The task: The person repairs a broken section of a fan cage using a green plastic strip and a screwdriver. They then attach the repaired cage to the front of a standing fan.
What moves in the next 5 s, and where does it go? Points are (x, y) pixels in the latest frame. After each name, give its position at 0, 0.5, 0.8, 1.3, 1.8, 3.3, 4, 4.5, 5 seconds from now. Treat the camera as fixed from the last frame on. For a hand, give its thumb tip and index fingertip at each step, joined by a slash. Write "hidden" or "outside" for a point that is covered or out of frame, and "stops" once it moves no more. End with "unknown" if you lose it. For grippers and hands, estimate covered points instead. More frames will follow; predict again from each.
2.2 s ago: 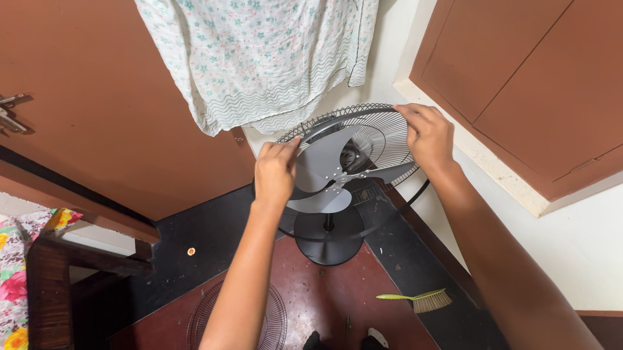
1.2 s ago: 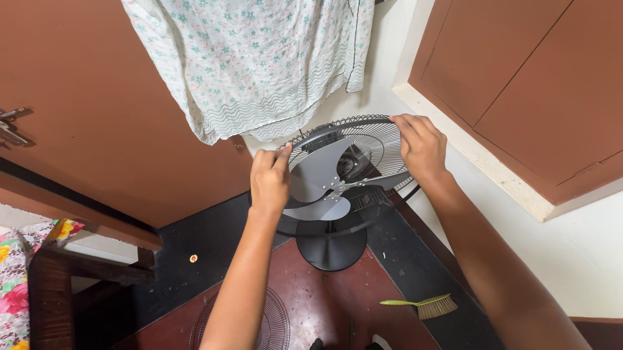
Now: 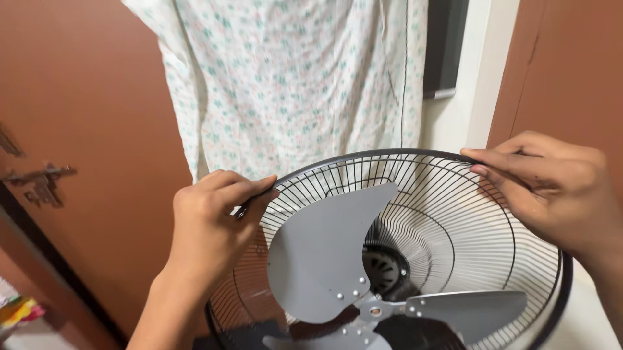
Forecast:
black plastic fan cage rim ring: (387, 287) (402, 291) (408, 299) (381, 275) (379, 272) (355, 243) (338, 234) (330, 220) (331, 222)
left hand: (273, 192)/(271, 179) (266, 112)/(270, 91) (275, 100)/(282, 83) (272, 90)/(280, 75) (271, 85)/(281, 69) (253, 78)/(267, 61) (183, 166)/(177, 154) (186, 236)/(192, 226) (195, 234)/(204, 227)
right hand: (482, 171)/(469, 151) (533, 83)/(519, 61) (540, 81)/(534, 54) (539, 105)/(537, 81) (541, 103)/(535, 83) (577, 168)/(598, 142) (583, 210)/(606, 182) (569, 256)/(592, 239) (561, 273)/(575, 253)

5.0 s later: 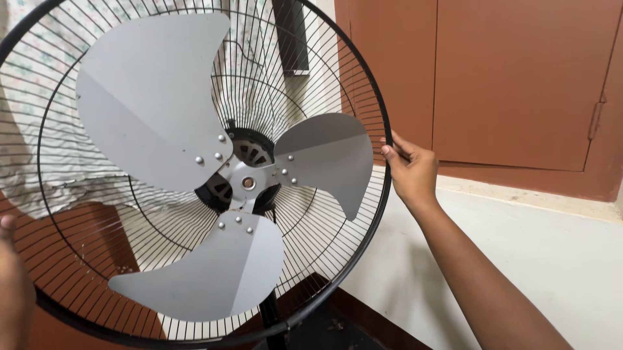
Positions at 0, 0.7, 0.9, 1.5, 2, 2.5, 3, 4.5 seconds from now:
black plastic fan cage rim ring: (191, 157) (201, 161) (208, 168) (214, 201) (206, 210) (216, 214) (235, 217) outside
left hand: (6, 226)/(28, 225) (41, 245)/(62, 238) (59, 280)/(78, 269) (86, 339)/(62, 323) outside outside/(171, 348) outside outside
right hand: (385, 147)/(389, 130) (382, 162)/(391, 143) (381, 180)/(392, 162) (382, 213)/(389, 193) (364, 243)/(374, 224) (349, 270)/(351, 259) (346, 288)/(345, 279) outside

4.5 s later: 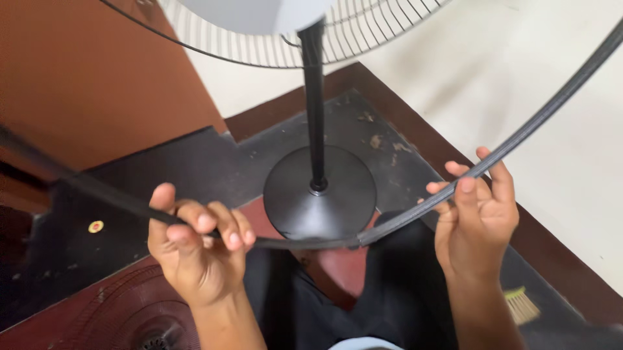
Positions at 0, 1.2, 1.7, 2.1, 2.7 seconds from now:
black plastic fan cage rim ring: (307, 39) outside outside hidden (453, 306)
left hand: (174, 239)/(171, 196) (163, 109)/(169, 80) outside/(66, 206) unknown

